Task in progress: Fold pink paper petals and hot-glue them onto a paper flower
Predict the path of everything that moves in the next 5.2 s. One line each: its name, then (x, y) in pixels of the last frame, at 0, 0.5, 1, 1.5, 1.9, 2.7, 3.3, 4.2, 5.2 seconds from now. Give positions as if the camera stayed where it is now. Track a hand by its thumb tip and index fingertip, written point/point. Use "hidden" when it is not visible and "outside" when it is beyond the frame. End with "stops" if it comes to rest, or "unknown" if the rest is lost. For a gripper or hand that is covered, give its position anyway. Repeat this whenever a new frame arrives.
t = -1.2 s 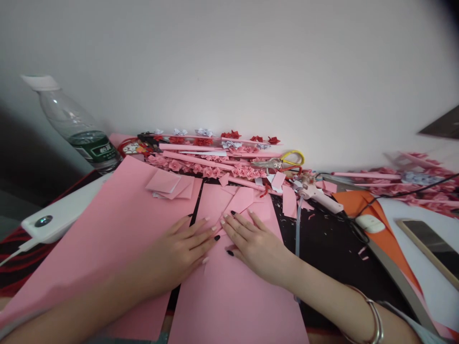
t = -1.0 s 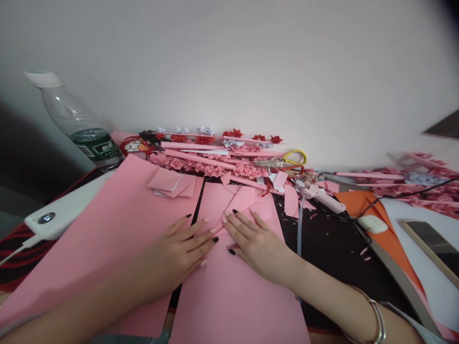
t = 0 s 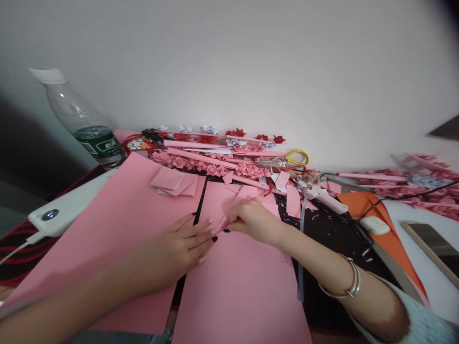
left hand: (206, 257)/(219, 243) (203, 256)/(217, 240) (207, 253)/(220, 237) (208, 252)/(219, 238) (210, 252)/(222, 235) (212, 250)/(222, 238) (218, 249)/(228, 234) (218, 249)/(229, 235) (212, 244)/(218, 239)
right hand: (228, 226)/(235, 227) (230, 223)/(235, 225) (228, 220)/(235, 222) (235, 212)/(238, 207) (235, 212)/(238, 208) (233, 249)/(228, 216) unknown

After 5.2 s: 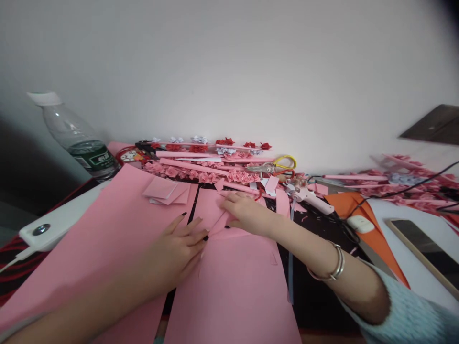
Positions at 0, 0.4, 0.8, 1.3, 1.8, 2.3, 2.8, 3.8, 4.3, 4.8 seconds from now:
folded pink paper piece: (222, 218) (244, 233) (256, 241) (257, 244) (258, 246) (257, 245) (256, 246) (252, 246) (251, 247) (248, 252)
left hand: (202, 249)/(209, 245) (205, 229)/(211, 213) (224, 223)/(220, 236) (228, 221)/(221, 232) (224, 227)/(219, 237) (231, 246)/(238, 234) (236, 256)/(239, 234) (229, 255)/(228, 231) (227, 254)/(224, 229) (224, 249)/(225, 227)
right hand: (230, 221)/(220, 207) (244, 220)/(253, 221) (242, 235)/(255, 231) (245, 240)/(258, 228) (246, 242)/(260, 231) (250, 226)/(254, 223) (252, 223)/(254, 224) (256, 232)/(243, 222) (255, 235)/(243, 223) (254, 241)/(242, 229)

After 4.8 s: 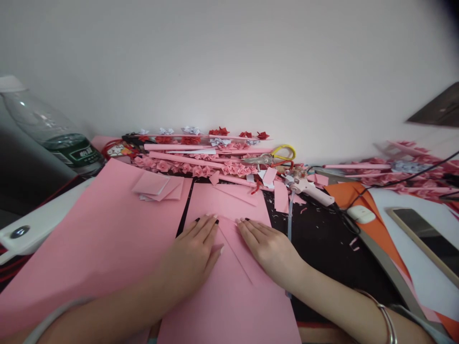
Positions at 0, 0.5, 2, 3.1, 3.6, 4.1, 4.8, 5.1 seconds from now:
left hand: (220, 245)/(221, 223) (218, 239)/(224, 222) (222, 245)/(230, 222) (211, 237)/(220, 217) (215, 207)/(215, 214) (218, 209)/(214, 216) (213, 215)/(214, 220) (209, 211)/(219, 209)
right hand: (251, 236)/(239, 224) (251, 237)/(239, 225) (250, 243)/(237, 229) (250, 245)/(236, 234) stops

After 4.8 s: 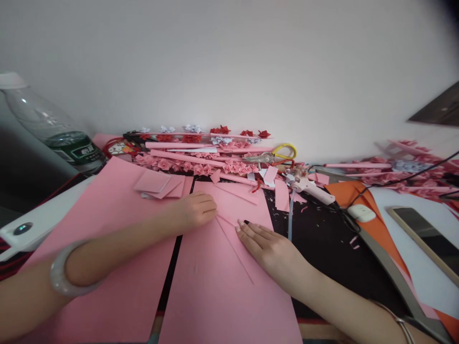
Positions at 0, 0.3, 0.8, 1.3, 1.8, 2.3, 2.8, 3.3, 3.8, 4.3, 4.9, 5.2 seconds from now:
folded pink paper piece: (245, 248) (245, 249) (245, 249) (245, 249) (245, 251) (250, 252) (248, 241) (247, 237) (247, 233) (237, 208) (217, 211) (217, 220)
left hand: (214, 213)/(215, 218) (210, 209)/(220, 207) (219, 241)/(228, 220) (228, 255)/(234, 223) (230, 261)/(236, 224) (225, 263)/(232, 224) (216, 229)/(225, 218) (217, 227)/(212, 234) (212, 233)/(208, 242) (223, 228)/(207, 242) (239, 237)/(242, 261) (227, 257)/(235, 260)
right hand: (252, 243)/(237, 232) (252, 243)/(237, 232) (252, 244)/(237, 232) (256, 259)/(238, 232) (246, 265)/(241, 228) (274, 244)/(271, 242) (254, 229)/(261, 235) (256, 223)/(266, 230) (257, 216)/(265, 222) (263, 183)/(262, 169) (237, 227)/(242, 236) (242, 228)/(250, 235)

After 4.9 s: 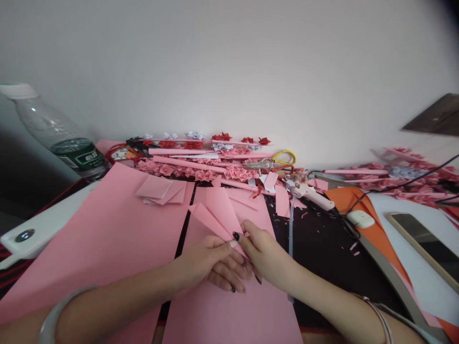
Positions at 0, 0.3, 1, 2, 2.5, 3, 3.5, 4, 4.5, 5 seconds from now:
folded pink paper piece: (219, 218) (218, 226) (220, 229) (224, 230) stops
left hand: (241, 244)/(245, 269) (230, 264)/(237, 268) (232, 259)/(241, 248) (243, 239)/(251, 241) (240, 239)/(245, 243) unknown
right hand: (238, 234)/(244, 242) (243, 235)/(251, 242) (254, 259)/(251, 252) (264, 236)/(256, 240) (259, 236)/(254, 243) (270, 237)/(262, 243) stops

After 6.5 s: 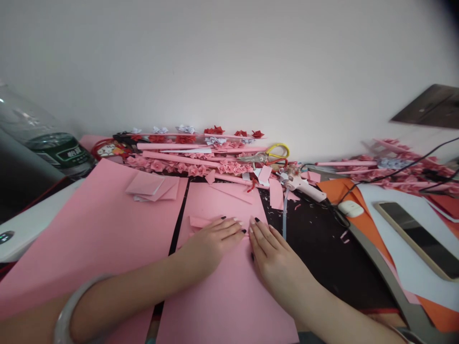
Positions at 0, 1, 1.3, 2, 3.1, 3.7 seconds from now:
left hand: (227, 242)/(245, 236) (213, 243)/(228, 227) (213, 243)/(227, 228) (216, 242)/(228, 233) (203, 239)/(210, 221) (200, 236)/(206, 235)
right hand: (258, 251)/(248, 233) (255, 252)/(242, 231) (254, 252)/(235, 231) (245, 250)/(227, 229) (259, 249)/(247, 230) (236, 230)/(243, 225)

